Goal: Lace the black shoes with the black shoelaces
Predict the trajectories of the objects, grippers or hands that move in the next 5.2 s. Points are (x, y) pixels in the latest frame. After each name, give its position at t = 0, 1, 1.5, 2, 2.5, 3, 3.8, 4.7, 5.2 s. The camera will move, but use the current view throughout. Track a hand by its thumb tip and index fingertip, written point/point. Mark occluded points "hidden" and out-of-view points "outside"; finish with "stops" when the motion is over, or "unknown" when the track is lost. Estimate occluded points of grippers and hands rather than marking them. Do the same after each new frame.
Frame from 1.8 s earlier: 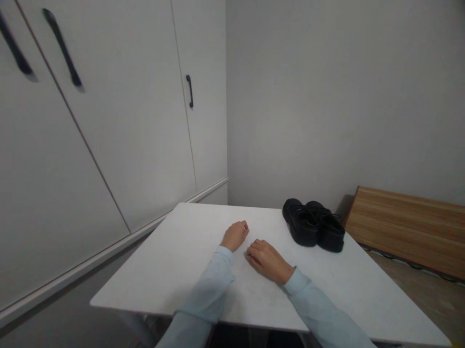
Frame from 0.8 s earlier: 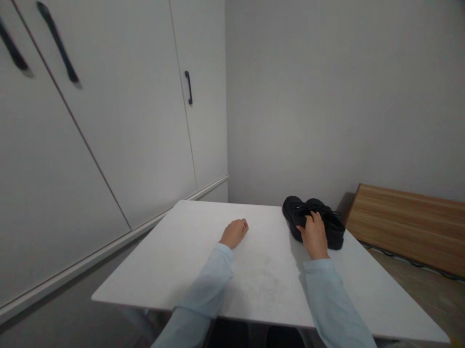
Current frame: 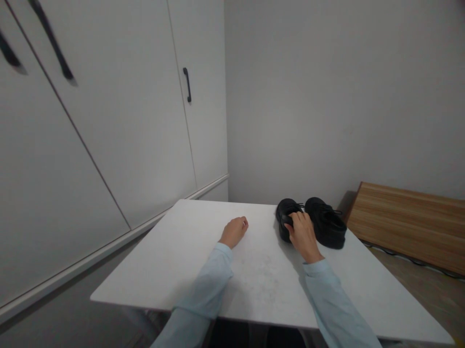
black leather shoe: (288, 218) (259, 240) (262, 246) stops
black shoelace: (295, 206) (267, 224) (271, 226) (269, 227) (273, 225) (280, 222) (278, 220) (268, 224) (265, 224)
left hand: (245, 225)/(247, 226) (254, 216)/(258, 211) (261, 221)/(266, 218) (263, 223)/(268, 220) (266, 237)/(270, 223) (266, 237)/(270, 223) (265, 230)/(268, 223) (264, 227)/(261, 225) (264, 231)/(263, 228)
right hand: (288, 222)/(287, 219) (254, 256)/(256, 254) (279, 230)/(274, 232) (270, 226)/(269, 230) (280, 221)/(278, 224) (300, 215)/(297, 219) (301, 215)/(299, 215) (269, 230)/(266, 230) (270, 232)/(263, 227)

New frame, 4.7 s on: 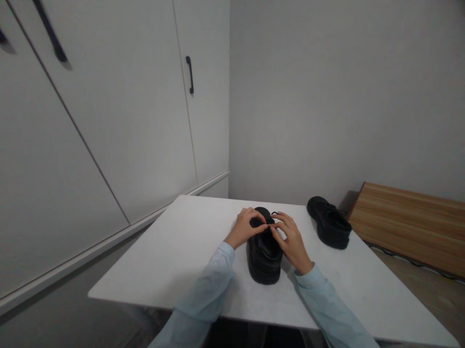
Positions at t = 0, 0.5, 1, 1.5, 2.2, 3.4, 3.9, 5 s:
black shoelace: (271, 222) (267, 223) (266, 225) (266, 226) (267, 226) (267, 225) (274, 225) (289, 243)
left hand: (267, 226)/(264, 223) (266, 229)/(266, 227) (264, 229)/(265, 226) (264, 230)/(265, 226) (265, 229)/(267, 226) (264, 228)/(265, 225) (262, 229)/(263, 226) (258, 212)/(262, 215)
right hand: (273, 229)/(269, 228) (273, 231)/(266, 225) (271, 227)/(263, 226) (270, 228)/(269, 228) (271, 226)/(271, 225) (271, 226)/(272, 225) (282, 218)/(284, 219) (293, 211)/(285, 217)

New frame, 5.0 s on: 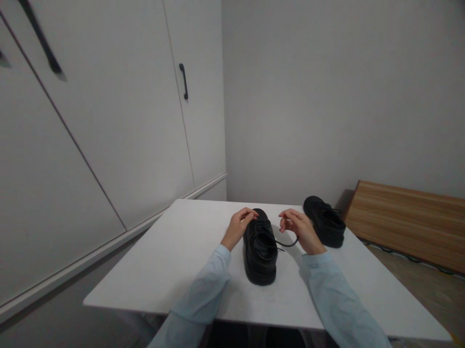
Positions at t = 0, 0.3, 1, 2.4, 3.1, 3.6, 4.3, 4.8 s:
black shoelace: (284, 243) (276, 238) (272, 231) (270, 226) (270, 226) (271, 221) stops
left hand: (254, 213)/(257, 216) (258, 221)/(262, 218) (260, 224)/(264, 223) stops
right hand: (287, 211)/(281, 217) (269, 226)/(269, 226) (268, 221)/(268, 224) (271, 218)/(272, 218) (269, 221)/(272, 222) (274, 217)/(275, 218) (272, 221)/(275, 221) (279, 214)/(282, 215)

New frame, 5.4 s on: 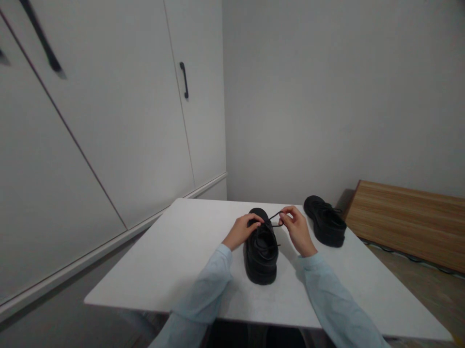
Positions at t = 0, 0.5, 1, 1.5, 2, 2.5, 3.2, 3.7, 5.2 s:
black shoelace: (275, 218) (276, 218) (276, 221) (261, 227) (261, 227) (259, 225) (260, 228) (261, 227) (258, 225)
left hand: (261, 224)/(264, 223) (261, 224)/(264, 223) (260, 223)/(263, 222) (258, 226)/(257, 227) (260, 225)/(258, 226) (258, 220)/(257, 222) (259, 227)/(257, 227) (260, 228)/(258, 227) (258, 221)/(254, 218)
right hand: (280, 213)/(282, 213) (286, 213)/(284, 214) (280, 219)/(276, 212) (266, 237)/(264, 218) stops

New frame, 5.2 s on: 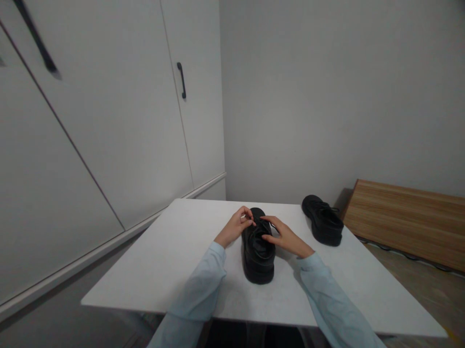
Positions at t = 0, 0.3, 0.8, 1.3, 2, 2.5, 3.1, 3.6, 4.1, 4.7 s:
black shoelace: (255, 224) (254, 224) (253, 224) (250, 219) (246, 217) (245, 215) (245, 213) (246, 212) (259, 226) (264, 224)
left hand: (256, 221)/(251, 218) (254, 222)/(252, 218) (255, 230)/(253, 218) (250, 219)/(248, 214) (243, 212)/(239, 208) (243, 210)/(239, 207) (243, 209)/(240, 206) (243, 208)/(240, 206) (249, 213)/(252, 216) (255, 226)/(260, 219)
right hand: (263, 236)/(260, 218) (263, 236)/(260, 219) (263, 237)/(260, 219) (263, 237)/(261, 219) (264, 237)/(261, 219) (264, 237)/(261, 219) (264, 236)/(261, 219) (264, 236)/(261, 219) (269, 222)/(267, 220) (268, 222)/(268, 225)

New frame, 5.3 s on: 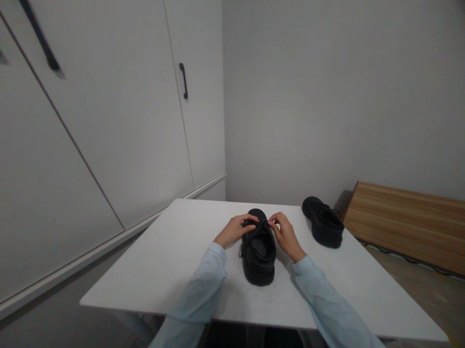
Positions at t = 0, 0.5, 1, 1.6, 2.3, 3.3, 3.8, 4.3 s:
left hand: (257, 227)/(260, 222) (256, 228)/(259, 223) (256, 227)/(259, 223) (256, 227)/(259, 223) (260, 236)/(260, 220) (255, 230)/(252, 226) (253, 224)/(248, 229) (258, 228)/(254, 232)

